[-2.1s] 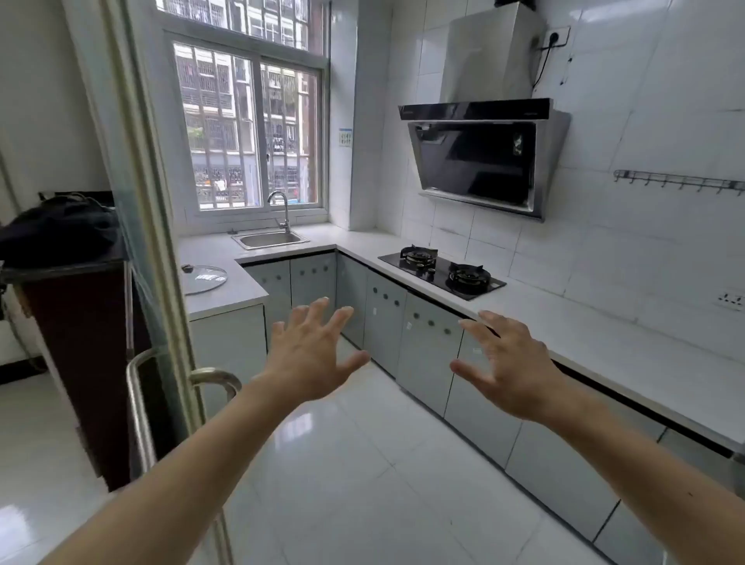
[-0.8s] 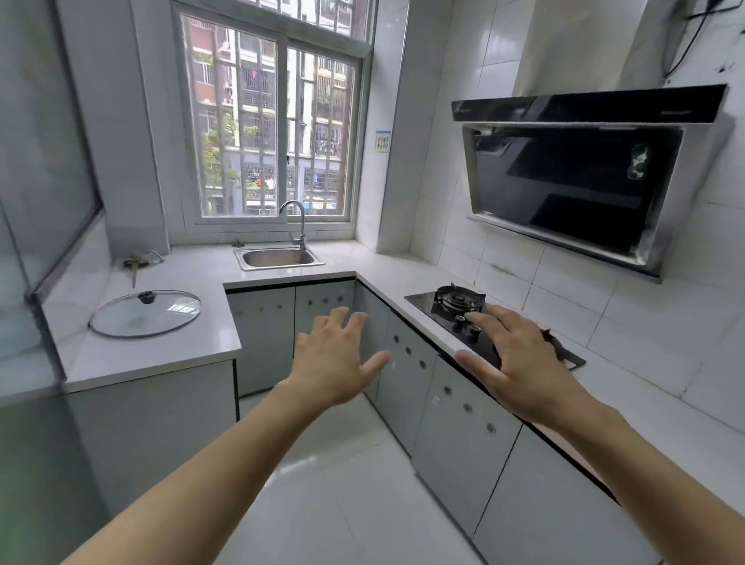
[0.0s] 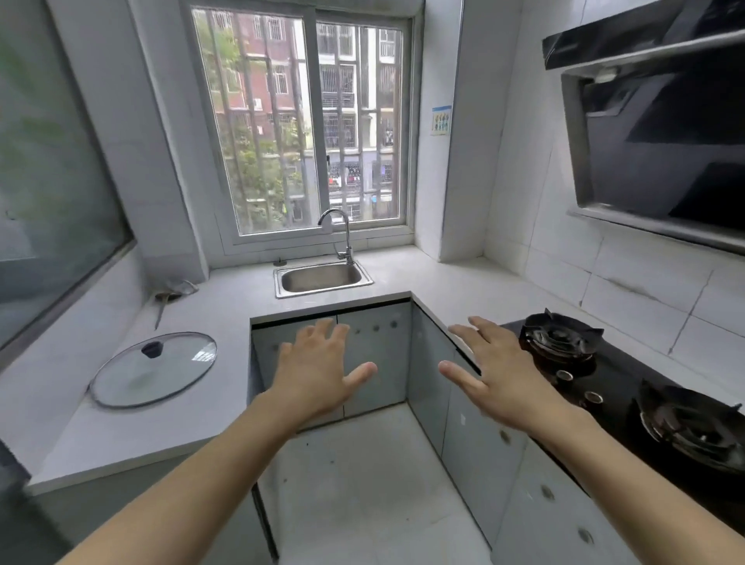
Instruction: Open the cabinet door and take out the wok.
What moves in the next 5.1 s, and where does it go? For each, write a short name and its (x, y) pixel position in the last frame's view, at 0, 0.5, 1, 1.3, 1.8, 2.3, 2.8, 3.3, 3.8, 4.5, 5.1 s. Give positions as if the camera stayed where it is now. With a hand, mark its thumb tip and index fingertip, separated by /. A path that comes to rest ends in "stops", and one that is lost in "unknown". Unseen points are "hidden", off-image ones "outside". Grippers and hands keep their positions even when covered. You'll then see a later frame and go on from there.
left hand: (374, 363)/(350, 328) (381, 302)/(364, 284) (344, 273)/(330, 263) (332, 272)/(317, 265) (305, 266)/(287, 266) (265, 274)/(246, 280) (242, 302)/(223, 311) (255, 323)/(250, 332) (260, 370)/(259, 367) (259, 368)/(249, 367) (259, 370)/(267, 370)
right hand: (442, 359)/(451, 321) (413, 291)/(421, 268) (359, 262)/(365, 252) (347, 261)/(345, 250) (324, 254)/(313, 252) (279, 261)/(267, 257) (252, 291)/(236, 291) (260, 323)/(242, 328) (261, 346)/(242, 349) stops

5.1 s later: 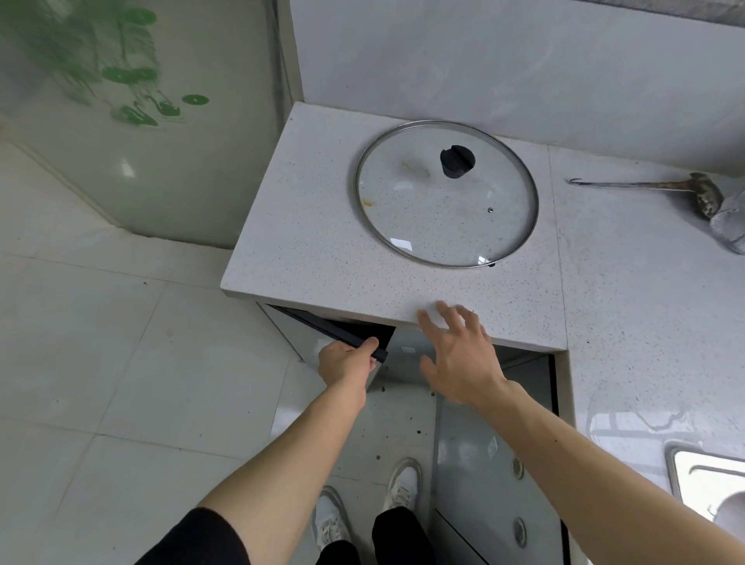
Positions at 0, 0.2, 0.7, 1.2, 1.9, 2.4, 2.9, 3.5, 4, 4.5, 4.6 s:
grey cabinet door with black trim: (328, 340) (326, 340) (327, 338) (322, 342) (291, 362) (253, 377) stops
grey cabinet door with black trim: (413, 358) (413, 358) (413, 358) (413, 358) (413, 358) (413, 358) (413, 358) (413, 358) (413, 358) (431, 358) (432, 359)
left hand: (373, 341)/(359, 354) (372, 337)/(352, 347) (376, 344)/(375, 345) (357, 381)/(366, 355) (286, 443)/(305, 433) (201, 439)/(225, 389) (196, 447)/(221, 383) (301, 369)/(308, 320) (345, 342)/(374, 301) stops
right hand: (424, 357)/(423, 312) (422, 355)/(422, 310) (421, 357)/(423, 311) (423, 362)/(423, 312) (391, 379)/(384, 327) (372, 373)/(375, 318) (373, 376)/(377, 317) (407, 375)/(410, 331) (469, 350)/(434, 353) (484, 347)/(441, 339) (484, 346)/(442, 339)

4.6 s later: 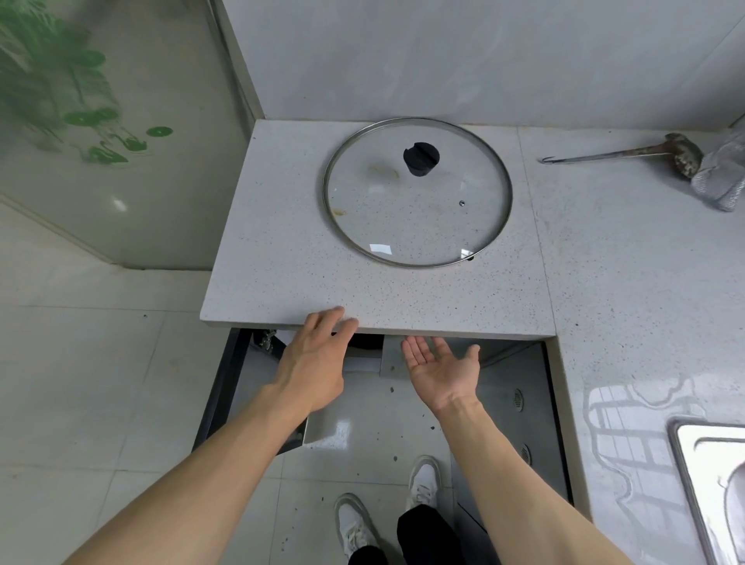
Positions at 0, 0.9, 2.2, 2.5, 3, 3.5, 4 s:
grey cabinet door with black trim: (433, 355) (442, 367) (468, 396) (483, 405) (502, 409) stops
left hand: (326, 359)/(354, 312) (319, 370)/(347, 321) (342, 375)/(352, 319) (374, 388)/(396, 344) (380, 388)/(404, 337) (383, 383)/(404, 338) (314, 410)/(328, 366)
right hand: (472, 342)/(431, 340) (424, 363)/(432, 380) (467, 480)/(472, 434) (492, 488)/(495, 456) (487, 500)/(518, 463) (480, 481)/(513, 443) (434, 461)/(460, 409)

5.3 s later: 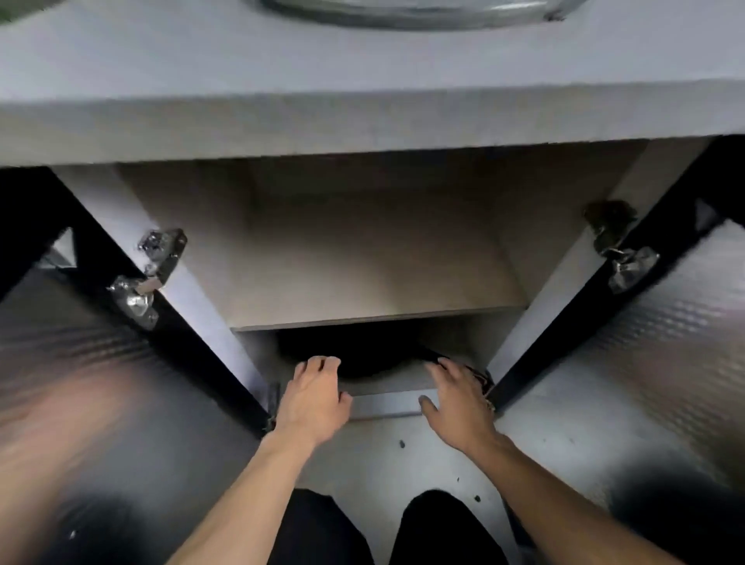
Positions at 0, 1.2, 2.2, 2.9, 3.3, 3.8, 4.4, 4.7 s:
black wok with long handle: (347, 347) (347, 347) (354, 364) (356, 370) (368, 380) (383, 382) (440, 375) (493, 363)
left hand: (346, 388)/(339, 356) (346, 404)/(349, 384) (328, 425)/(335, 410) (312, 429)/(330, 416) (317, 429)/(338, 421) (299, 468)/(335, 447) outside/(325, 530) outside
right hand: (422, 396)/(428, 361) (424, 383)/(431, 351) (450, 423)/(425, 393) (454, 419)/(427, 396) (467, 434)/(443, 412) (503, 465)/(473, 432) outside/(585, 517) outside

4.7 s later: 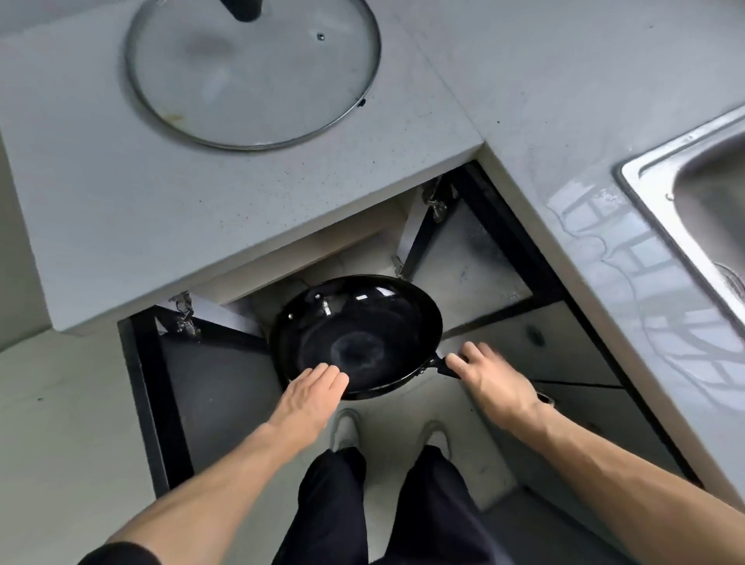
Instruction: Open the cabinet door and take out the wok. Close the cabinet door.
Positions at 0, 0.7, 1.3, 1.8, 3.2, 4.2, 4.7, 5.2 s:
black wok with long handle: (356, 337) (411, 439) outside outside outside outside outside outside
left hand: (311, 419)/(331, 401) (306, 495)/(344, 499) outside outside outside outside unknown
right hand: (488, 393)/(457, 369) outside/(563, 538) outside unknown

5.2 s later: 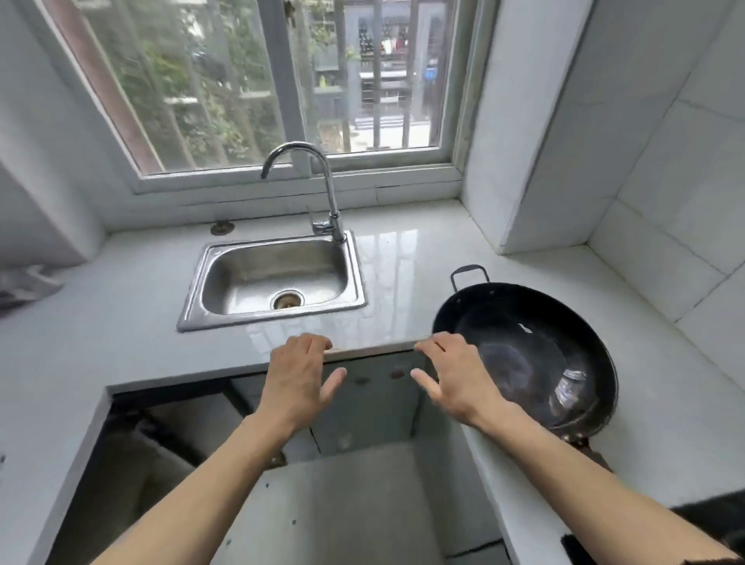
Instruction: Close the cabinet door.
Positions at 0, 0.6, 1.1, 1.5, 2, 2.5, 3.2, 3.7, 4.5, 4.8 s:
left hand: (343, 369)/(329, 348) (54, 470)/(27, 466) outside outside outside outside outside outside outside outside
right hand: (412, 369)/(416, 347) (133, 411)/(128, 391) (47, 506)/(23, 497) outside outside outside outside (68, 524)/(17, 525) (72, 510)/(18, 524) (77, 506)/(22, 525)

